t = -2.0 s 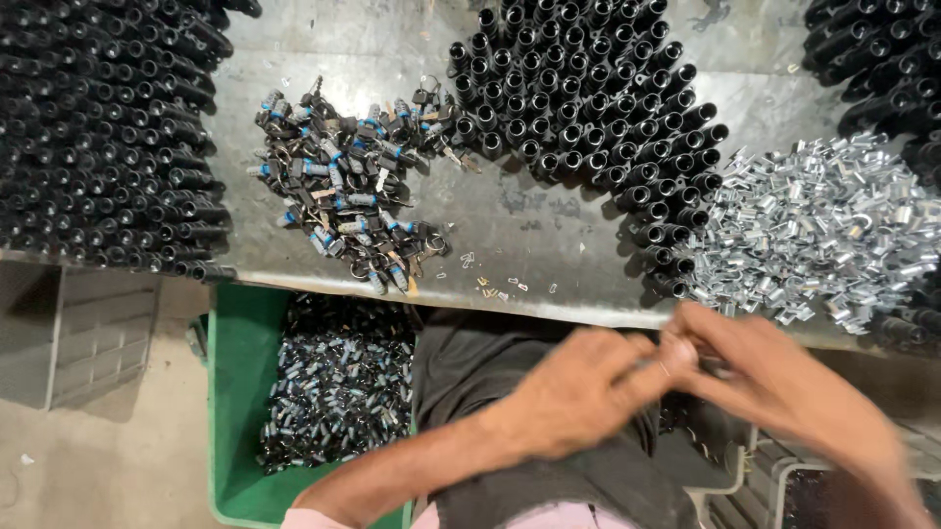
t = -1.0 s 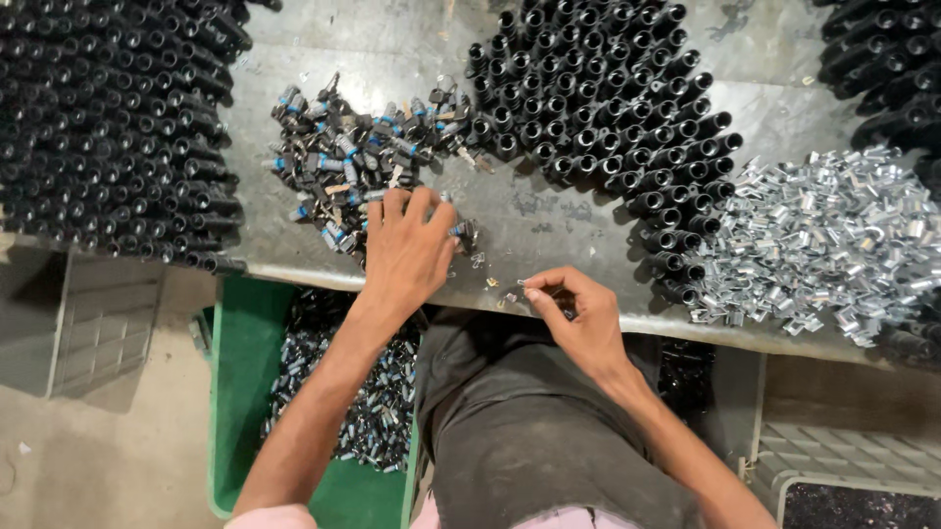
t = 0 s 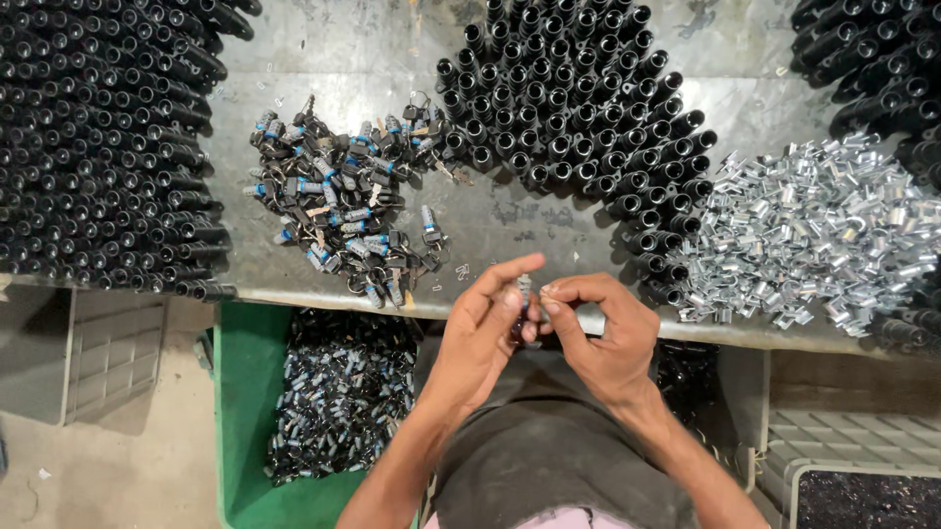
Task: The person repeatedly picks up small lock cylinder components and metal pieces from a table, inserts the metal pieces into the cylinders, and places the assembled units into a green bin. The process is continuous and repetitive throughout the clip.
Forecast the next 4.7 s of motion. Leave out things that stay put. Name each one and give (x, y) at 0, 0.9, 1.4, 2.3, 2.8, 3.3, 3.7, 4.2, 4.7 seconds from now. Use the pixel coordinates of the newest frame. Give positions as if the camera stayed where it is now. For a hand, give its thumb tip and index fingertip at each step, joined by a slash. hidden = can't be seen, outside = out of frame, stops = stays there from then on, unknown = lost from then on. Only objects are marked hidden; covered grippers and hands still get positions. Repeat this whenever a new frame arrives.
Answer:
lock cylinder with key: (525, 294) (594, 291) (551, 291) (716, 445) hidden hidden hidden hidden hidden
black tubular lock housing: (481, 159) (494, 171) (517, 292) (700, 432) hidden hidden hidden hidden hidden
lock cylinder with key: (431, 225) (431, 225) (431, 225) (432, 226) (422, 283) (501, 304) (571, 303) (587, 279) (549, 306)
black tubular lock housing: (538, 176) (538, 176) (538, 176) (538, 176) (538, 176) (538, 176) (538, 176) (540, 267) (530, 303)
tiny metal lock wafer: hidden hidden hidden hidden (491, 307) (515, 305) hidden hidden hidden
left hand: (517, 296)/(534, 269) (503, 185)/(495, 178) (530, 304)/(537, 277) (467, 251)/(441, 243) (428, 284)/(423, 269) (490, 313)/(500, 299) (541, 271)/(537, 264) (547, 267)/(540, 248) (534, 307)/(560, 286)
right hand: (548, 297)/(557, 289) (581, 282)/(567, 271) (558, 305)/(554, 287) (710, 420)/(699, 400) (488, 332)/(486, 316) (523, 307)/(530, 296) (580, 296)/(559, 282) (593, 292)/(577, 265) (563, 321)/(565, 303)

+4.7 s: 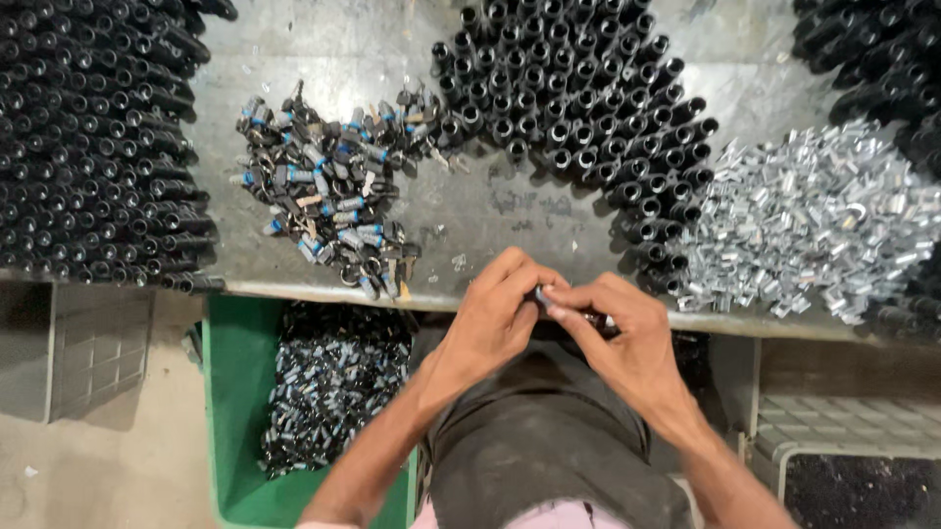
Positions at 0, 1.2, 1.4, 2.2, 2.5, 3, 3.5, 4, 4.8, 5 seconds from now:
lock cylinder with key: hidden hidden hidden (414, 279) (396, 284) (502, 307) (522, 297) (574, 298) (554, 295) (581, 310)
black tubular lock housing: (518, 151) (518, 151) (518, 151) (518, 151) (518, 151) (518, 151) (518, 151) (518, 151) (541, 294) (566, 305)
tiny metal lock wafer: hidden hidden hidden (528, 267) (516, 266) (541, 309) (532, 293) hidden hidden hidden
left hand: (533, 300)/(559, 278) (637, 390)/(663, 332) (495, 330)/(481, 329) (422, 288)/(408, 272) (408, 287)/(390, 278) (488, 310)/(495, 297) (510, 304)/(518, 291) (543, 270)/(537, 263) (542, 295)/(564, 272) (544, 307)/(568, 285)
right hand: (562, 314)/(564, 295) (672, 368)/(675, 334) (670, 403)/(669, 356) (556, 293)/(546, 269) (520, 315)/(521, 269) (545, 314)/(547, 305) (540, 297)/(547, 285) (579, 293)/(560, 278) (566, 306)/(567, 287) (568, 310)/(584, 300)

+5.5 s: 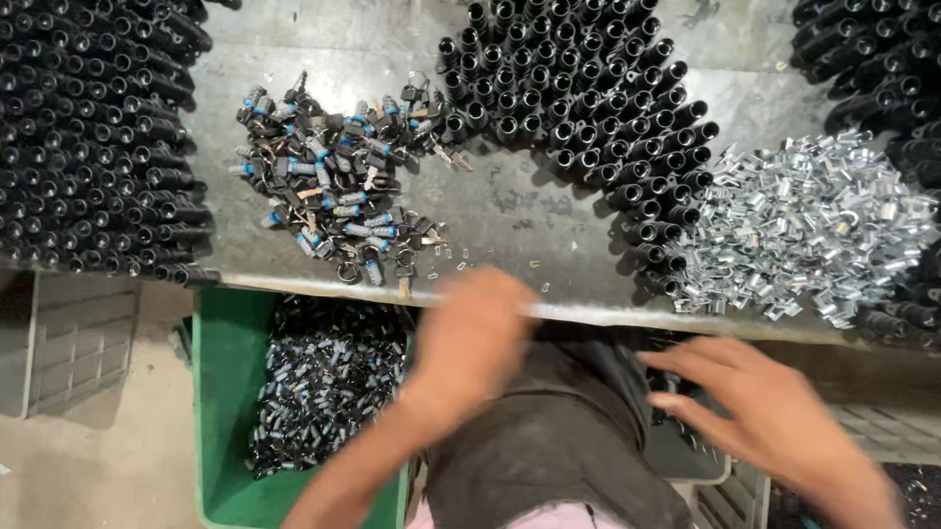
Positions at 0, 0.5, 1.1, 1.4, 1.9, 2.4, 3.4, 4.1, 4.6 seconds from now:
lock cylinder with key: hidden (395, 231) (532, 288) (547, 293) (661, 288) (591, 273) (747, 440) hidden hidden
black tubular lock housing: (563, 160) (563, 160) (563, 160) (563, 160) (568, 172) (560, 268) (733, 438) hidden hidden
left hand: (515, 335)/(514, 324) (397, 246)/(392, 229) (515, 293)/(527, 274) (533, 300)/(542, 278) (573, 207)/(559, 190) (565, 280)/(577, 252) (466, 279)/(448, 283) (423, 283)/(416, 252) (428, 224)/(424, 191)
right hand: (658, 397)/(650, 347) (529, 324)/(535, 285) (562, 295)/(563, 280) (562, 292)/(571, 285) (656, 287)/(629, 270) (597, 287)/(590, 258) (756, 398)/(733, 400) (538, 316)/(545, 283) (508, 268)/(483, 251)

